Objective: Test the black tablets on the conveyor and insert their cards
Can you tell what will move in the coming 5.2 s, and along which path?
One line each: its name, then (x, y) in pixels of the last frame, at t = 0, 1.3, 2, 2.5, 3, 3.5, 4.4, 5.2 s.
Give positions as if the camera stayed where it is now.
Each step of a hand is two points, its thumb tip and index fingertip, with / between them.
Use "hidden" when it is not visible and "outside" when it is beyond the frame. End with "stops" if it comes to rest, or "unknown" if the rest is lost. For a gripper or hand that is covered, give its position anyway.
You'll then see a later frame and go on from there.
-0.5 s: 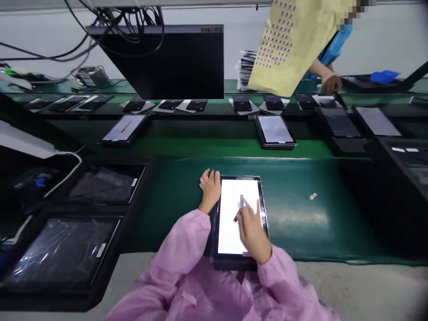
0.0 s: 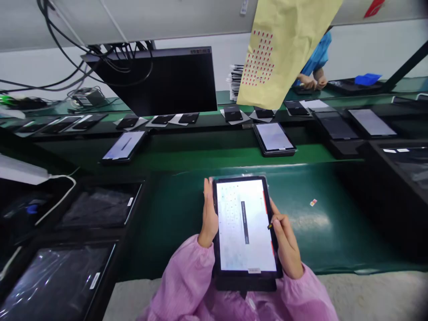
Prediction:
black tablet with flip cover: (244, 226) (250, 218) (252, 223) (252, 222) (255, 229) (257, 233) (252, 233) (250, 231)
small metal tweezers: (271, 225) (265, 235) (272, 242) (273, 245) (300, 260) (247, 225) hidden (237, 220)
left hand: (207, 193)/(205, 178) (249, 186)/(246, 187) (237, 197)/(235, 202) (237, 197)/(236, 201) (236, 209)/(235, 214) (228, 222)/(233, 230) (232, 214)/(233, 224) (228, 205)/(231, 215)
right hand: (273, 219)/(270, 225) (264, 240)/(264, 241) (278, 244)/(273, 246) (280, 252)/(275, 250) (301, 258)/(294, 258) (254, 225)/(254, 226) (249, 233)/(261, 238) (244, 220)/(253, 227)

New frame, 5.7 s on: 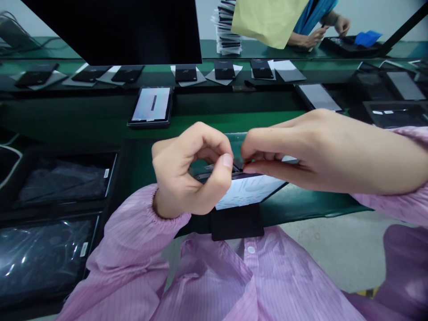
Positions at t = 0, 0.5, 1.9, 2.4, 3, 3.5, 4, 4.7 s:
black tablet with flip cover: (246, 188) (255, 179) (239, 136) (301, 96) stops
black tablet with flip cover: (151, 105) (151, 105) (151, 105) (171, 131) (195, 160) (251, 213) (268, 192) (257, 167)
small metal tweezers: (239, 168) hidden (261, 151) (257, 171) (251, 201) (254, 171) (265, 167) (283, 193)
left hand: (225, 155)/(231, 162) (213, 154)/(222, 143) (245, 180)/(228, 150) unknown
right hand: (251, 168)/(255, 171) (360, 103)/(349, 116) (263, 148)/(261, 154) unknown

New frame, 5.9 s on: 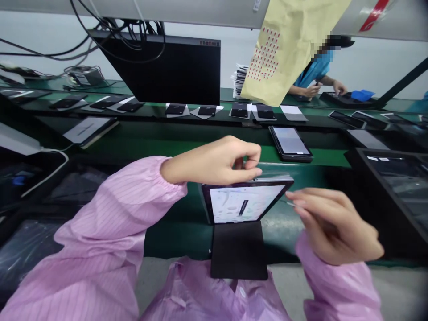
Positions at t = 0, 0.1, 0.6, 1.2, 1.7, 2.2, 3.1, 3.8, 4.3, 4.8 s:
black tablet with flip cover: (244, 202) (243, 202) (245, 207) (243, 207) (244, 208) (244, 206) (244, 206) (245, 206) (240, 191) (238, 235)
small metal tweezers: (288, 202) hidden hidden hidden hidden hidden hidden hidden hidden (275, 249)
left hand: (260, 175)/(242, 173) (248, 172)/(232, 173) (236, 177)/(233, 185) (232, 172)/(228, 182) (232, 171)/(227, 183) (233, 170)/(228, 180) (232, 169)/(229, 179) (234, 170)/(230, 179) (198, 181)/(211, 168) (230, 282)/(200, 227)
right hand: (289, 207)/(288, 209) (278, 191)/(272, 193) (250, 182)/(250, 190) (242, 181)/(250, 189) (239, 180)/(243, 191) (241, 177)/(249, 185) (239, 173)/(245, 183) (239, 179)/(241, 179) (278, 169)/(271, 178) (275, 248)/(272, 253)

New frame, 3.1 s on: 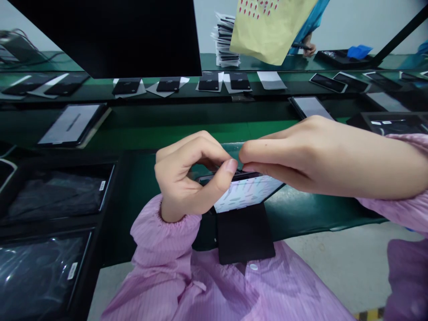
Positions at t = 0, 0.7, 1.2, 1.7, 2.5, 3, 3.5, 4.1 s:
black tablet with flip cover: (245, 190) (246, 190) (238, 175) (241, 216) (258, 116) stops
black tablet with flip cover: (72, 125) (72, 125) (72, 125) (72, 125) (72, 125) (109, 102) (232, 200) (248, 215)
small metal tweezers: hidden hidden hidden (280, 227) hidden hidden (255, 210) (271, 196)
left hand: (236, 158)/(233, 173) (239, 160)/(234, 173) (190, 175)/(204, 156) (240, 266)/(202, 218) unknown
right hand: (248, 165)/(255, 175) (247, 172)/(248, 169) (287, 149)/(276, 159) (280, 227)/(277, 232) (222, 112)/(220, 115) (141, 117)/(145, 117) (258, 207)/(262, 214) (276, 195)/(274, 201)

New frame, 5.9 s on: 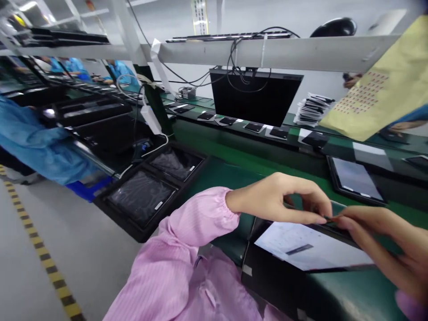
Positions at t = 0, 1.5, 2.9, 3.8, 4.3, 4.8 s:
black tablet with flip cover: (311, 247) (320, 221) (328, 227) (320, 221) (302, 214) (299, 212)
left hand: (327, 225)/(327, 222) (310, 203)/(308, 207) (310, 197)/(308, 201) (286, 168)/(314, 182) (279, 160)/(302, 176) (278, 161)/(302, 175)
right hand: (338, 230)/(332, 218) (331, 211)/(332, 226) (325, 200)/(315, 206) unknown

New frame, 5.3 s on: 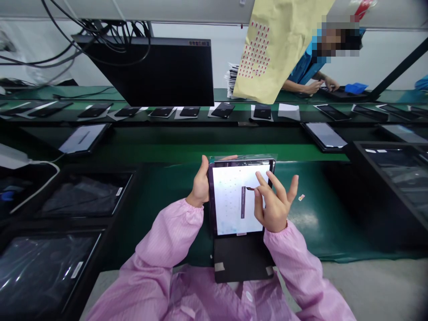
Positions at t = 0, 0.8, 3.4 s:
black tablet with flip cover: (241, 198) (244, 234) (261, 139)
black tablet with flip cover: (84, 139) (84, 139) (173, 164)
small metal tweezers: (251, 189) (270, 220) (249, 172)
right hand: (258, 190)/(254, 193) (284, 220)/(280, 225) (252, 168)/(251, 167)

